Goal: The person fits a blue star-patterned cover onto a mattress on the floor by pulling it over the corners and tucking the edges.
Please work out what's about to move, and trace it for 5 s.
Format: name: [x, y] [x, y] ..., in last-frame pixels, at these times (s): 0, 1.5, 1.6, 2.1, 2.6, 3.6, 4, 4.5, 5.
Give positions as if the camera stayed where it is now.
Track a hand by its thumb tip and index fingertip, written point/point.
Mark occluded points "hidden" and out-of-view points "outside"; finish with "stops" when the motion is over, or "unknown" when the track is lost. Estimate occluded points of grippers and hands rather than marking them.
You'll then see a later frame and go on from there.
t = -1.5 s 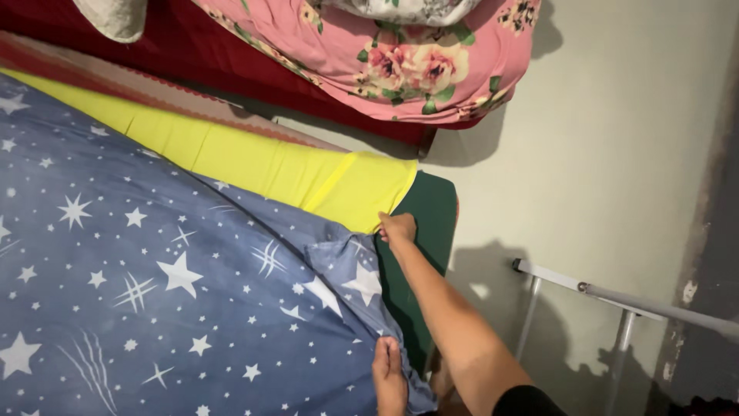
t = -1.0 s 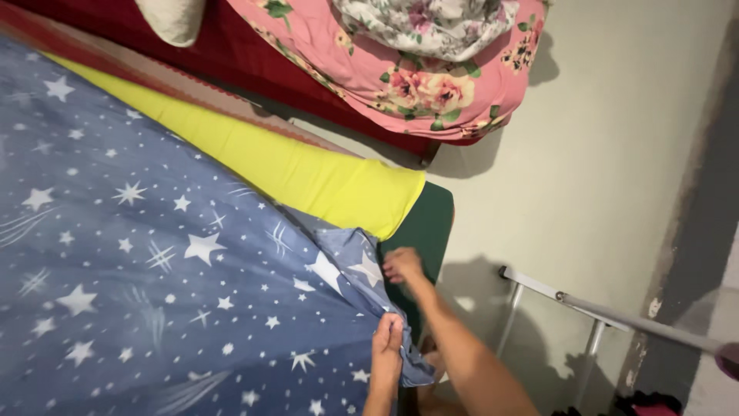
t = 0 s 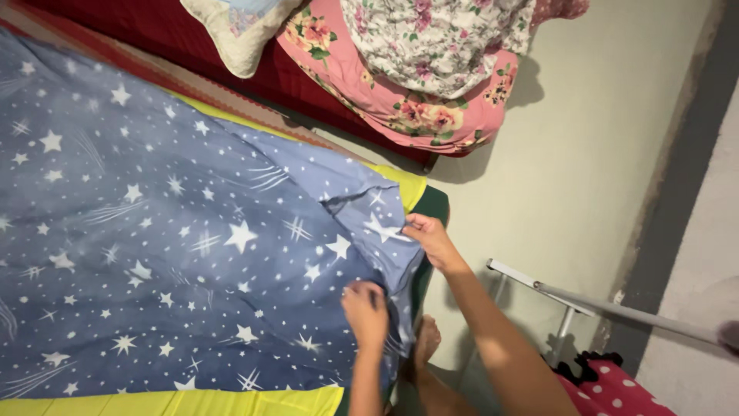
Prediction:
blue star-patterned cover: [173, 243] [224, 241] [236, 233] [284, 218] [296, 212] [279, 217] [280, 217] [282, 217] [265, 222]
left hand: [380, 290]/[377, 291] [450, 263]/[451, 247] [450, 258]/[451, 245] [450, 233]/[449, 234] [419, 193]/[418, 194] [431, 183]/[422, 184] [426, 189]/[422, 186] [480, 192]/[478, 186] [425, 278]/[421, 261]
right hand: [402, 230]/[398, 223] [451, 215]/[447, 209] [445, 217]/[439, 216] [451, 207]/[449, 206] [447, 204]/[441, 207] [449, 226]/[443, 223] [436, 221]/[431, 219] [439, 230]/[433, 231] [450, 231]/[451, 231]

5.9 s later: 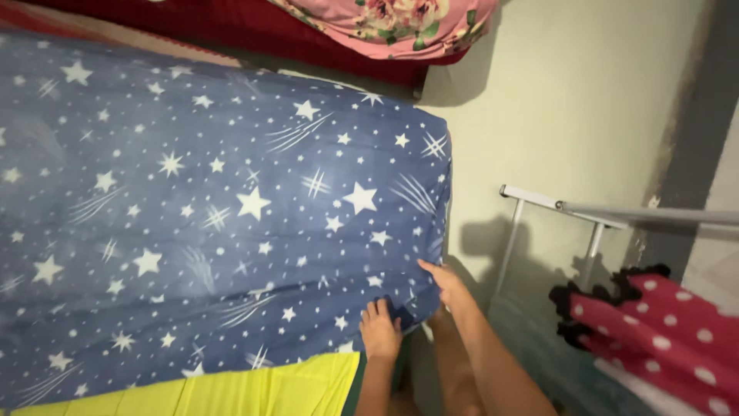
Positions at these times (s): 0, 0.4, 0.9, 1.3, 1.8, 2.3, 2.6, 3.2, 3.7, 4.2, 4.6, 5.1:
blue star-patterned cover: [196, 220] [162, 233] [112, 266] [92, 318] [84, 331] [79, 330] [63, 347] [183, 358] [227, 346] [151, 402] outside [6, 411]
green and yellow mattress: [260, 393] [260, 393] [260, 393] [260, 393] [260, 393] [260, 393] [260, 393] outside outside outside outside outside
left hand: [398, 321]/[383, 299] [397, 345]/[358, 321] [313, 392]/[305, 378] outside outside outside outside outside outside outside outside outside
right hand: [420, 260]/[419, 262] [396, 314]/[390, 303] [387, 359]/[380, 343] [359, 390]/[357, 382] outside/[346, 413] outside outside outside outside outside outside outside

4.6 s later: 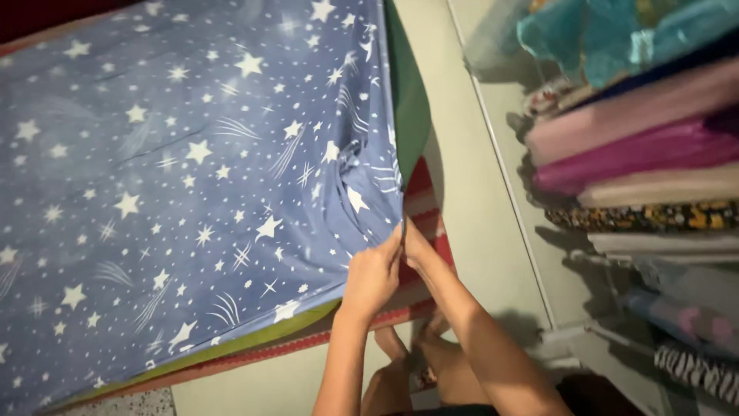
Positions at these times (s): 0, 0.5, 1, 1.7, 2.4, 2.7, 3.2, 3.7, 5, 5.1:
blue star-patterned cover: [185, 191] [156, 196] [170, 185] [208, 204] [247, 258] [247, 258] [246, 285] [261, 297] [175, 361] [175, 361]
green and yellow mattress: [406, 116] [403, 92] [416, 105] [307, 323] hidden hidden hidden hidden hidden hidden
left hand: [397, 250]/[404, 221] [298, 265]/[318, 261] [312, 236]/[318, 222] [364, 283]/[381, 261] [341, 379]/[342, 364] [320, 411]/[318, 397] [306, 379]/[302, 373] [298, 358]/[300, 353] [288, 367]/[284, 358] [282, 369]/[275, 360]
right hand: [388, 213]/[380, 204] [363, 179]/[347, 166] [385, 165]/[372, 182] [443, 230]/[438, 224] [389, 324]/[384, 321] [364, 367]/[361, 370] [340, 357]/[336, 351] [357, 350]/[353, 340] [329, 348]/[322, 330] [324, 346]/[318, 327]

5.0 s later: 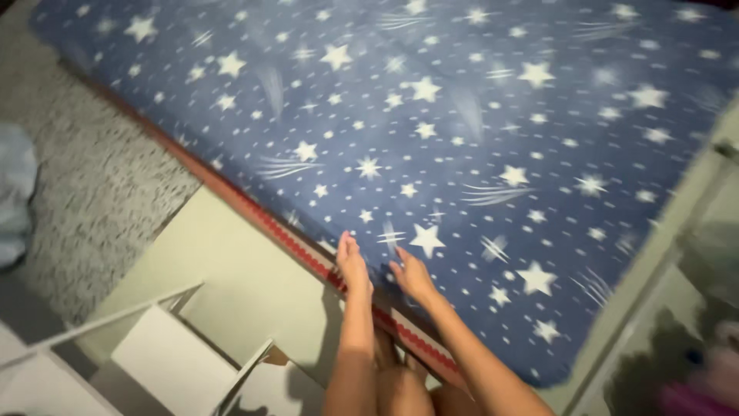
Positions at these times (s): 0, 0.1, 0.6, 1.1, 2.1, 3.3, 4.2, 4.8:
left hand: [351, 241]/[350, 234] [362, 232]/[358, 222] [440, 222]/[438, 210] [553, 189]/[548, 177] outside outside outside [697, 170]/[686, 178]
right hand: [393, 265]/[399, 249] [402, 257]/[409, 241] [492, 240]/[501, 227] [644, 233]/[647, 220] outside outside outside outside/[718, 115]

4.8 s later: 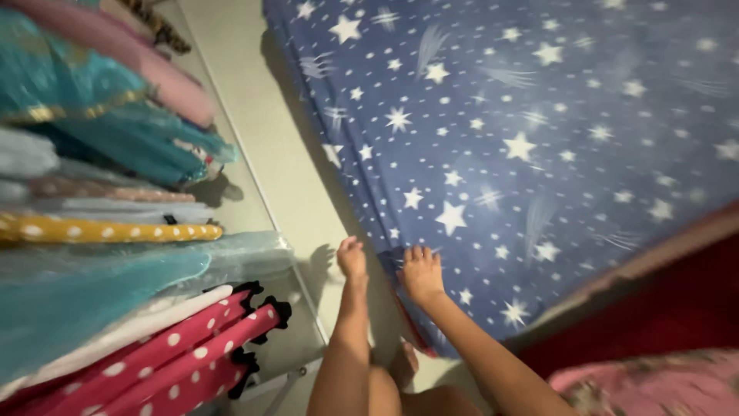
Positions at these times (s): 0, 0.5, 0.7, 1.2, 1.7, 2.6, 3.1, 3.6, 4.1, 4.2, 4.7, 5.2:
blue star-patterned cover: [520, 127] [479, 152] [466, 159] [475, 161] [483, 166] [480, 166] [472, 162] [480, 162] [489, 155] [491, 149] [525, 122] [525, 122]
left hand: [357, 244]/[355, 234] [352, 200]/[354, 198] [356, 183]/[356, 181] [340, 180]/[338, 183] [357, 184]/[358, 181] [363, 180]/[367, 174] [350, 194]/[350, 191] [369, 189]/[359, 179] [362, 193]/[347, 192] [359, 200]/[350, 199] [358, 214]/[359, 210] [334, 139]/[338, 135]
right hand: [399, 275]/[408, 253] [374, 233]/[387, 204] [366, 226]/[377, 200] [367, 231]/[368, 227] [377, 245]/[376, 241] [370, 219]/[371, 190] [362, 211]/[364, 183] [392, 226]/[396, 202] [375, 225]/[377, 198] [379, 233]/[384, 208] [426, 249]/[437, 225] [417, 183]/[426, 162]

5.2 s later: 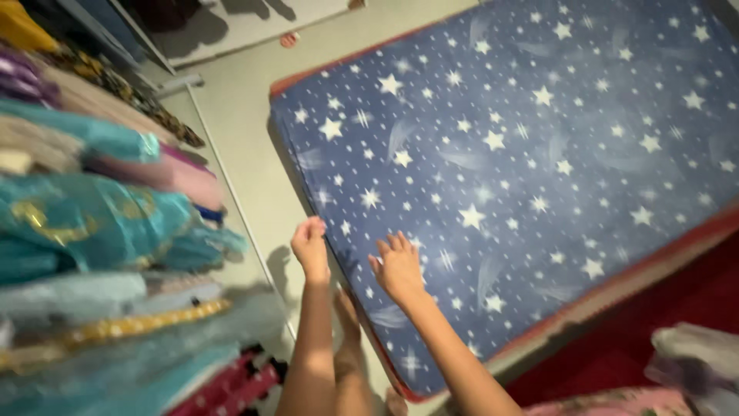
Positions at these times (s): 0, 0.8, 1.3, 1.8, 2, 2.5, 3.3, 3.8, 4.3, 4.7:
blue star-patterned cover: [508, 162] [508, 162] [508, 162] [394, 106] [391, 105] [384, 101] [379, 89] [410, 67] [394, 25] [414, 43]
green and yellow mattress: hidden hidden hidden hidden hidden hidden hidden [303, 163] [289, 111] [299, 127]
left hand: [314, 220]/[318, 216] [253, 146]/[255, 149] [264, 122]/[263, 125] [291, 130]/[282, 127] [289, 130]/[284, 127] [254, 127]/[251, 121] [283, 139]/[292, 138] [303, 113]/[312, 112] [303, 86]/[316, 85] [314, 109]/[325, 98]
right hand: [371, 256]/[378, 240] [297, 156]/[305, 150] [292, 120]/[296, 118] [296, 126]/[301, 125] [294, 124]/[299, 122] [290, 127]/[295, 124] [269, 80]/[273, 73] [298, 93]/[302, 92] [303, 42]/[301, 23] [319, 52]/[325, 59]

